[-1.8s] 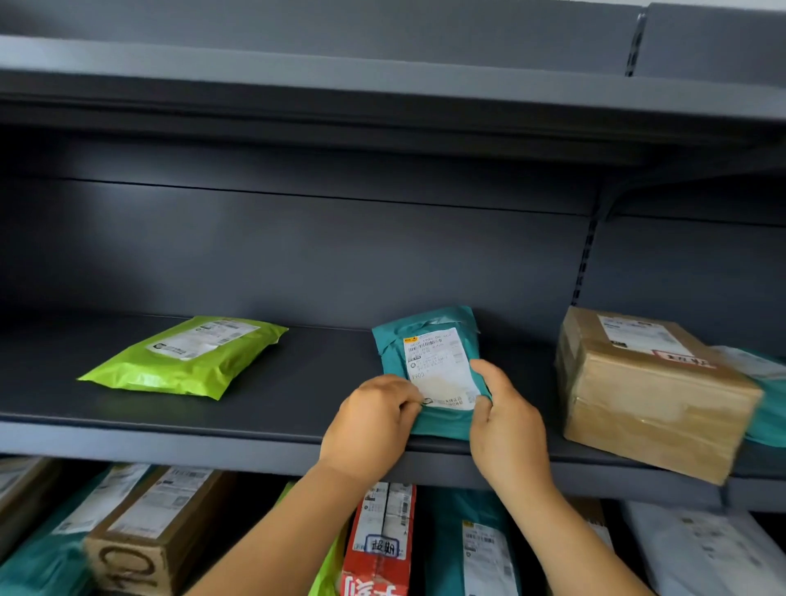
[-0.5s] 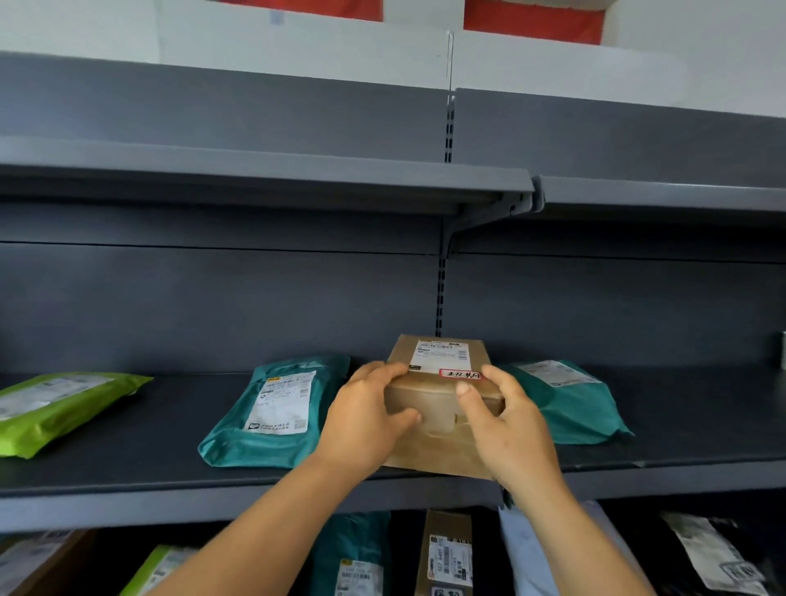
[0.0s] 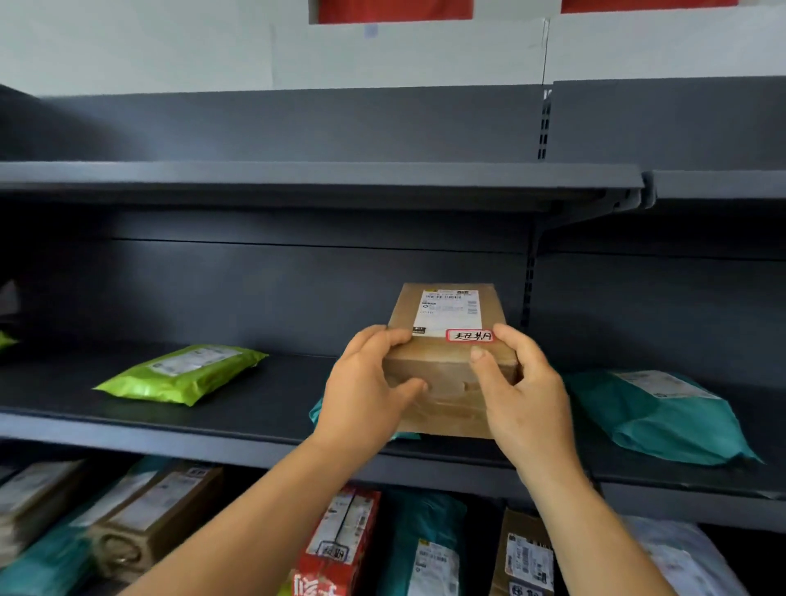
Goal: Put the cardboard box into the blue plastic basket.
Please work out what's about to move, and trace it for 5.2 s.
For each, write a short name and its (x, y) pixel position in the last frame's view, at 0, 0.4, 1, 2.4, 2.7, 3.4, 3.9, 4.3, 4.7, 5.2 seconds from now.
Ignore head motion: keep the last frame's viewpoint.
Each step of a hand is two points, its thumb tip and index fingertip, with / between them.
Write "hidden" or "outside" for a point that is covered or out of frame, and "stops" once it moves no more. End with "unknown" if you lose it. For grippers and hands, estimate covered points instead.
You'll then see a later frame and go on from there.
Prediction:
large taped cardboard box with red sticker: (448, 354) (170, 405) hidden hidden hidden hidden hidden hidden hidden hidden
left hand: (423, 383)/(410, 329) (142, 455)/(128, 374) unknown
right hand: (478, 344)/(491, 317) (212, 382)/(258, 333) unknown

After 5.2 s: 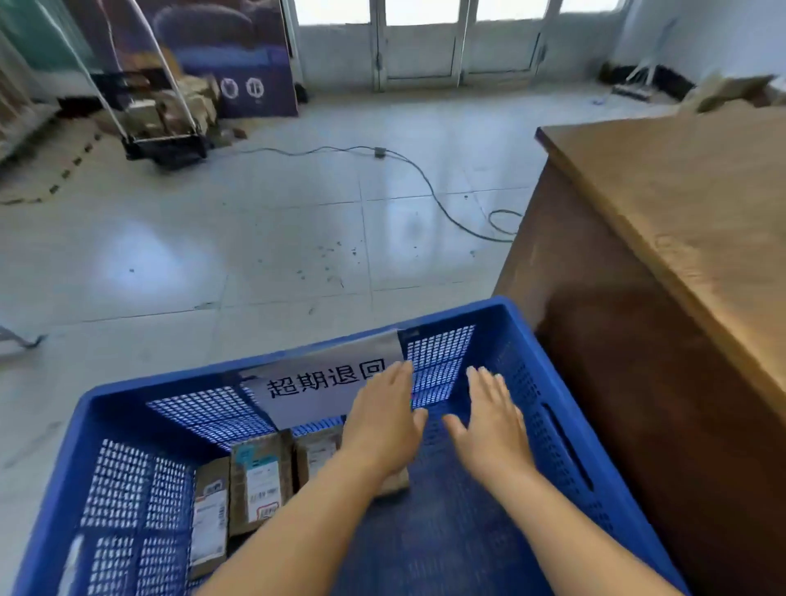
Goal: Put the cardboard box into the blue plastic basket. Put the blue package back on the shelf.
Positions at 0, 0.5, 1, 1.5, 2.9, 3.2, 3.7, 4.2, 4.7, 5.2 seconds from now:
left hand: (426, 398)/(408, 346) outside/(752, 394) unknown
right hand: (448, 403)/(476, 356) outside unknown

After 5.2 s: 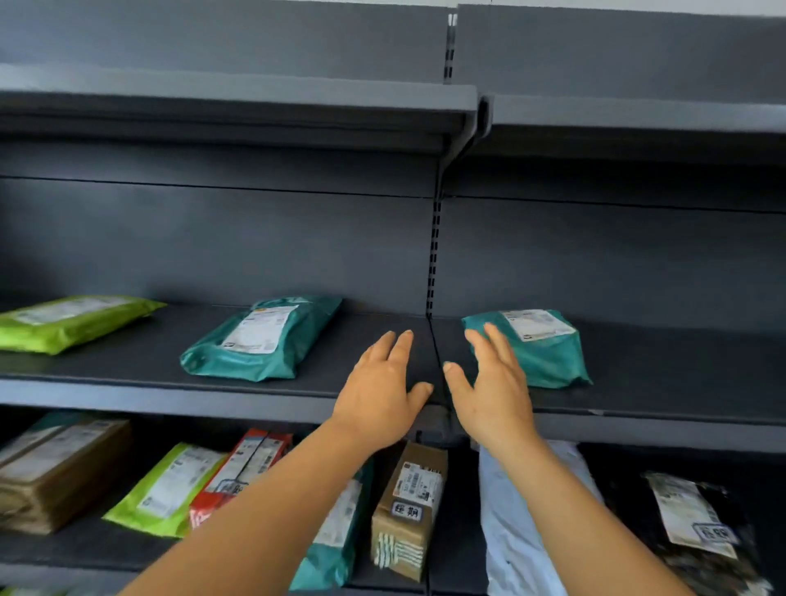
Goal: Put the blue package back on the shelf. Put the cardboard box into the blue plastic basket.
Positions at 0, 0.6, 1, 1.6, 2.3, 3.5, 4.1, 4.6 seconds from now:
left hand: (429, 377)/(406, 320) outside outside outside outside outside outside outside
right hand: (447, 358)/(468, 324) outside/(70, 474) outside outside outside outside outside outside

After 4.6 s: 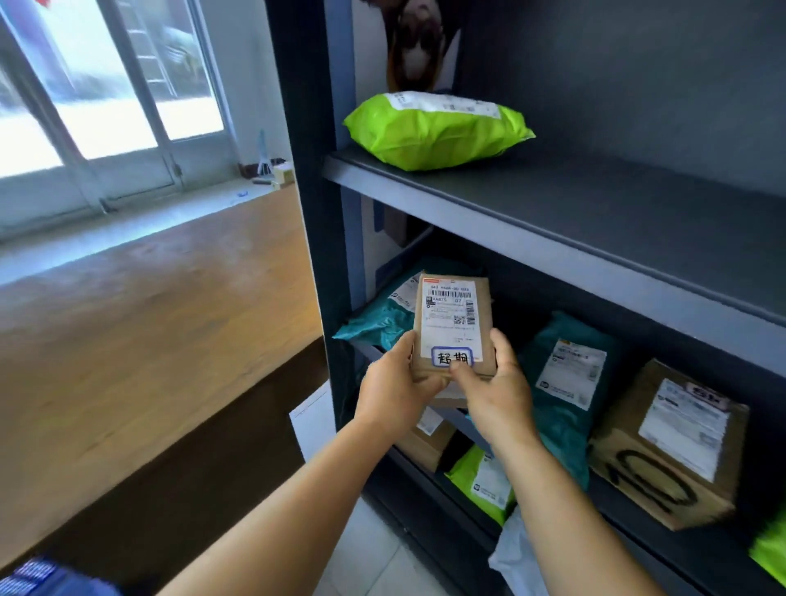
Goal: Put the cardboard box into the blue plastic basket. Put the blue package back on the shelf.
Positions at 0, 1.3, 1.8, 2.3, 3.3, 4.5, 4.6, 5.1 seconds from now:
small cardboard box with blue sticker: (453, 329) outside outside outside outside outside stops
right hand: (454, 361)/(491, 325) outside outside outside outside/(54, 579) outside outside outside

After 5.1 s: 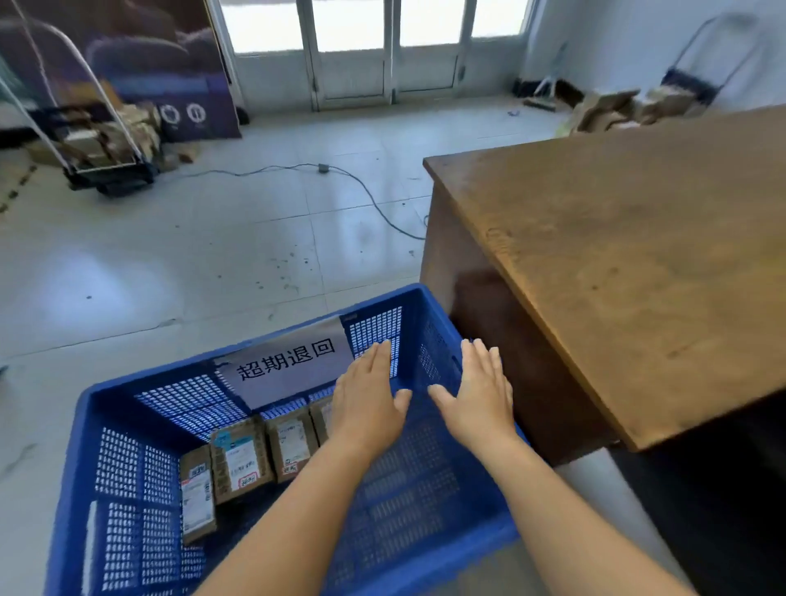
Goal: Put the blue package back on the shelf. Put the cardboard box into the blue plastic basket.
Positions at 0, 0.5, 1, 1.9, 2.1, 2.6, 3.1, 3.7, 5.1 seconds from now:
left hand: (407, 380)/(382, 331) (680, 478)/(658, 381) outside outside outside outside outside outside outside
right hand: (432, 378)/(471, 332) (718, 484)/outside outside outside outside outside outside outside outside

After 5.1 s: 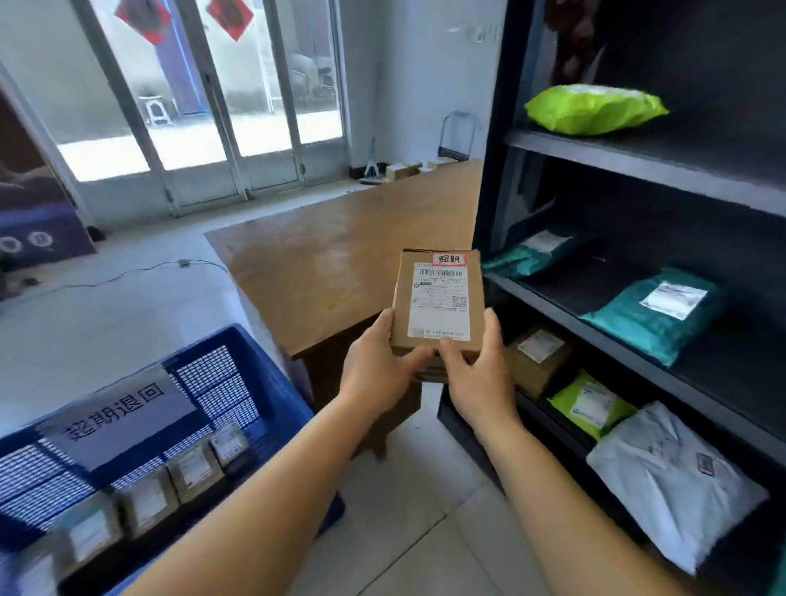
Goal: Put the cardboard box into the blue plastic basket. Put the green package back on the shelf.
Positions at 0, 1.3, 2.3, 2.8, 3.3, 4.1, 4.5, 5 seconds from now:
cardboard box marked 10: (438, 305) (171, 343) (245, 417) (254, 423) (257, 425) (251, 420) stops
left hand: (432, 346)/(415, 307) (170, 361)/(157, 353) (243, 435)/(241, 431) (251, 448)/(251, 439) (238, 447)/(236, 431) (179, 399)/(165, 378) (174, 362)/(160, 331) (268, 334)/(260, 291)
right hand: (442, 336)/(488, 300) (177, 352)/(201, 332) (253, 424)/(264, 409) (267, 431)/(274, 416) (265, 440)/(273, 420) (194, 388)/(208, 360) (189, 359)/(210, 324) (281, 328)/(314, 292)

